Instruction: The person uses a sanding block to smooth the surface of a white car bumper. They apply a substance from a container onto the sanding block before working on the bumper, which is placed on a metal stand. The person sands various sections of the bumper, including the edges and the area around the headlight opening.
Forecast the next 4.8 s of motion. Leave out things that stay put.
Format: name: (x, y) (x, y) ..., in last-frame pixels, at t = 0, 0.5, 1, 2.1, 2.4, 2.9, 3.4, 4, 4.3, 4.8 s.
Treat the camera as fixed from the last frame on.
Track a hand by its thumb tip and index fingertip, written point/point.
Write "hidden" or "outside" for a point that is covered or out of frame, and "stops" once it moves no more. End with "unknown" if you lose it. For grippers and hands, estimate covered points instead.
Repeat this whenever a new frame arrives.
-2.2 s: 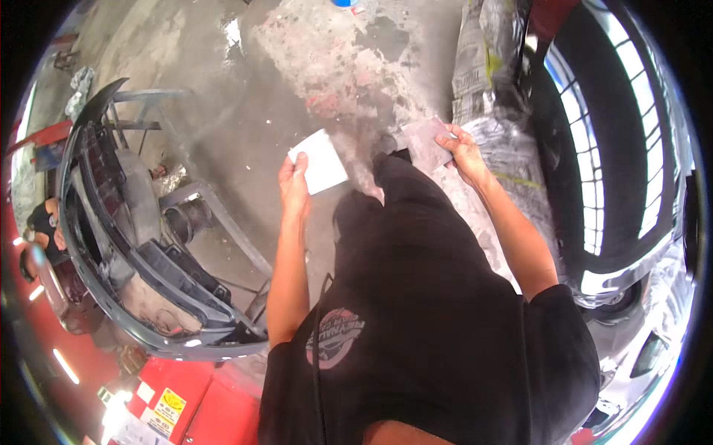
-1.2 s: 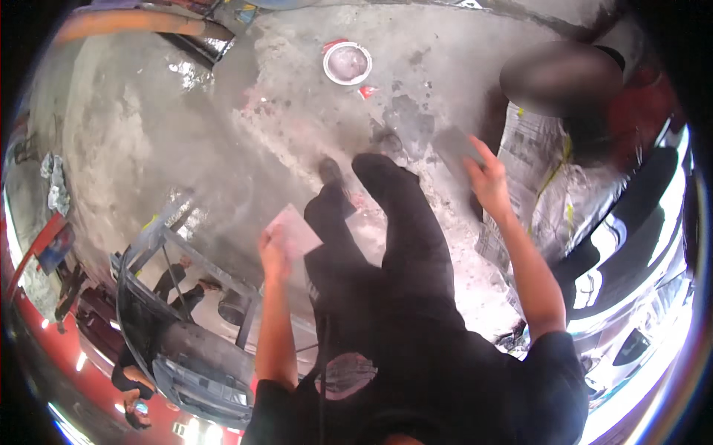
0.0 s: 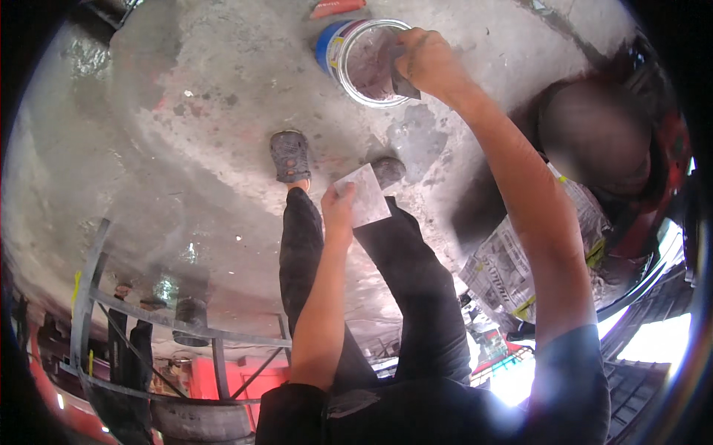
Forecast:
square metal putty spreader: (401, 73) (394, 65) (396, 71) (399, 59) (387, 51) (404, 70) (431, 79) (427, 93) (433, 78) (423, 110)
left hand: (352, 184)/(352, 180) (349, 184)/(350, 179) (347, 183)/(347, 178) (346, 181)/(345, 172) (345, 178)/(344, 170) (345, 176)/(345, 168) (342, 176)/(343, 169) stops
right hand: (403, 55)/(402, 40) (410, 59)/(402, 40) (393, 57)/(388, 42) (411, 61)/(408, 42) (403, 62)/(396, 45) (417, 73)/(407, 63) (437, 88)/(431, 76) (451, 106)/(441, 96) (458, 98)/(451, 89) (447, 138)/(433, 129)

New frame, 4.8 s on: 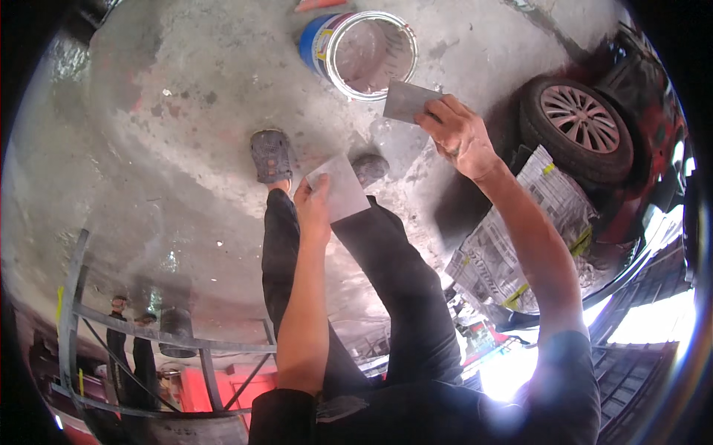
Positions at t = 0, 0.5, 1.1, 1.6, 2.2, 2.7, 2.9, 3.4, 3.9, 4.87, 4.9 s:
square metal putty spreader: (412, 103) (375, 50) (351, 45) (354, 50) (348, 55) (417, 69) (413, 68) (352, 60) (358, 58) (340, 55) (340, 55)
right hand: (436, 131)/(423, 122) (394, 66)/(390, 53) (352, 60)/(356, 46) (367, 52)/(370, 40) (363, 50)/(362, 46) (432, 77)/(430, 63) (431, 80)/(426, 67) (364, 58)/(352, 48) (393, 64)/(381, 49) (339, 69)/(343, 52) (337, 71)/(342, 52)

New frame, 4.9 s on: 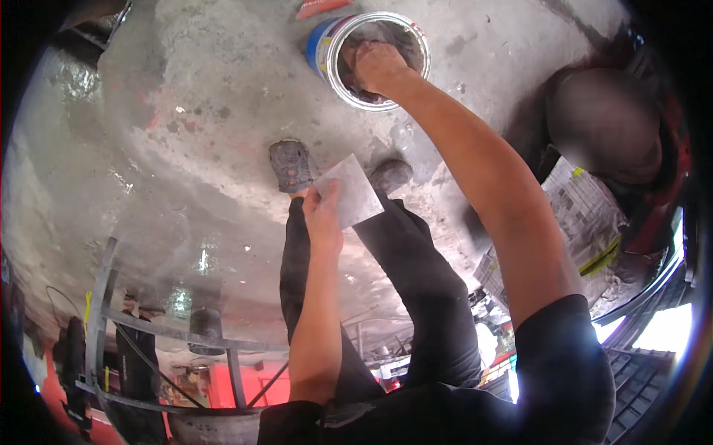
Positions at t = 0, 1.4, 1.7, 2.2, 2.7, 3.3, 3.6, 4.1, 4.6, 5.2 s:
square metal putty spreader: (348, 192) (351, 188) (350, 189) (333, 182) (387, 116) (459, 177) (472, 182) (453, 205) (463, 192) (418, 172)
square metal putty spreader: (351, 60) (395, 62) (415, 75) (438, 89) (473, 175) (496, 203) (505, 198) (509, 195) (512, 200) (460, 238)
left hand: (334, 181)/(334, 172) (336, 178)/(337, 169) (336, 178)/(334, 170) (307, 173)/(310, 163) (354, 95)/(361, 81) (454, 153)/(445, 130) (463, 161)/(450, 137) (458, 174)/(459, 162) (468, 167)/(463, 160) (414, 144)/(401, 140)
right hand: (349, 77)/(354, 57) (402, 51)/(397, 37) (431, 68)/(423, 65) (462, 99)/(455, 79) (494, 197)/(496, 184) (483, 231)/(499, 211) (485, 233)/(506, 207) (522, 199)/(517, 184) (513, 215)/(516, 201) (461, 254)/(463, 244)

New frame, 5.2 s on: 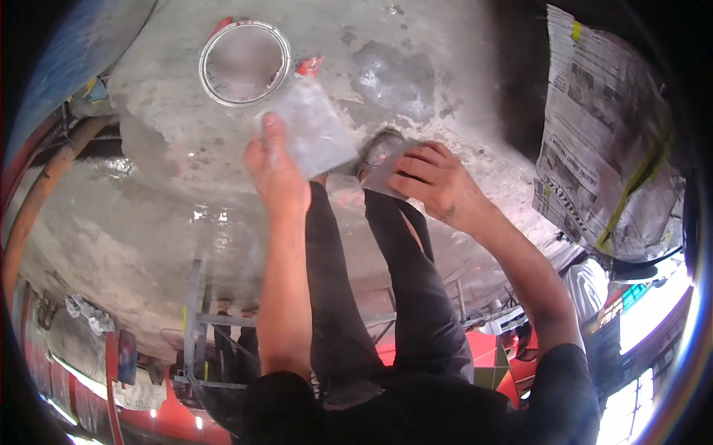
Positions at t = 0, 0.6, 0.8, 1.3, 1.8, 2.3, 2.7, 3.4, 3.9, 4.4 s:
square metal putty spreader: (305, 129) (304, 142) (319, 166) (322, 119) (326, 105) (330, 108) (330, 109) stops
square metal putty spreader: (394, 171) (382, 153) (389, 133) (342, 48) (325, 60) (335, 62) (332, 59) (339, 68) (346, 69) (347, 79)
left hand: (267, 116)/(279, 112) (280, 136)/(283, 122) (303, 149)/(308, 139) (320, 109)/(315, 94) (326, 101)/(319, 90) (329, 105)/(324, 96) (329, 108)/(319, 88) stops
right hand: (412, 189)/(396, 177) (404, 165)/(390, 145) (405, 132)/(397, 117) (357, 50)/(342, 35) (331, 51)/(316, 47) (336, 56)/(326, 52) (338, 60)/(331, 51) (342, 61)/(337, 51) (344, 61)/(339, 51) (343, 67)/(340, 57)

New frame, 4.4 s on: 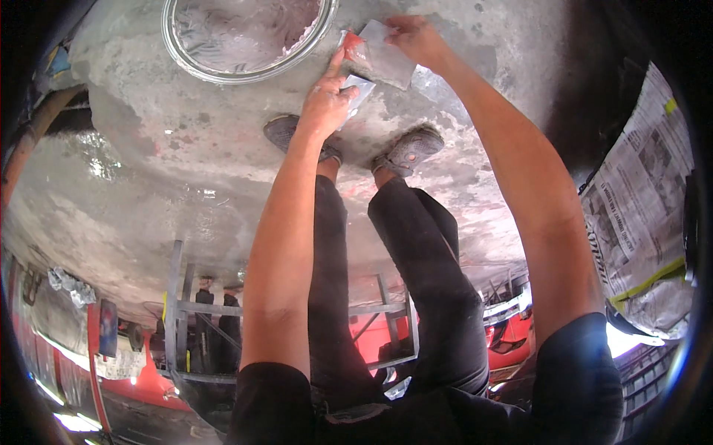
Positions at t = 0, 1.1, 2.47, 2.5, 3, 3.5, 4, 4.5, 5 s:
square metal putty spreader: (354, 95) (346, 95) (358, 99) (356, 102) (447, 147) hidden hidden hidden outside
square metal putty spreader: (387, 53) (437, 75) (422, 62) (426, 62) (598, 245) hidden hidden outside outside
left hand: (355, 89)/(344, 54) (349, 78)/(345, 67) (362, 87)/(357, 63) (360, 88)/(355, 66) (401, 122)/(414, 89) unknown
right hand: (386, 37)/(382, 23) (453, 78)/(449, 62) (443, 58)/(440, 40) (448, 63)/(445, 45) (592, 265)/(615, 261) unknown

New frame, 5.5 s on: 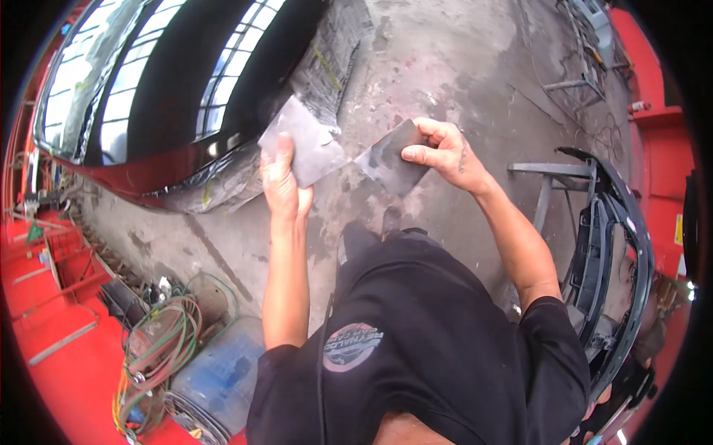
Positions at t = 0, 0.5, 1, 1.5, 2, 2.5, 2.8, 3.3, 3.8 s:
square metal putty spreader: (302, 141) (373, 52) outside outside outside outside outside outside hidden
square metal putty spreader: (394, 159) (443, 85) outside outside outside outside outside hidden hidden
left hand: (281, 134)/(281, 118) (358, 38)/(359, 31) outside outside outside outside outside outside unknown
right hand: (403, 154)/(402, 148) (447, 79)/(449, 77) outside outside outside outside outside unknown

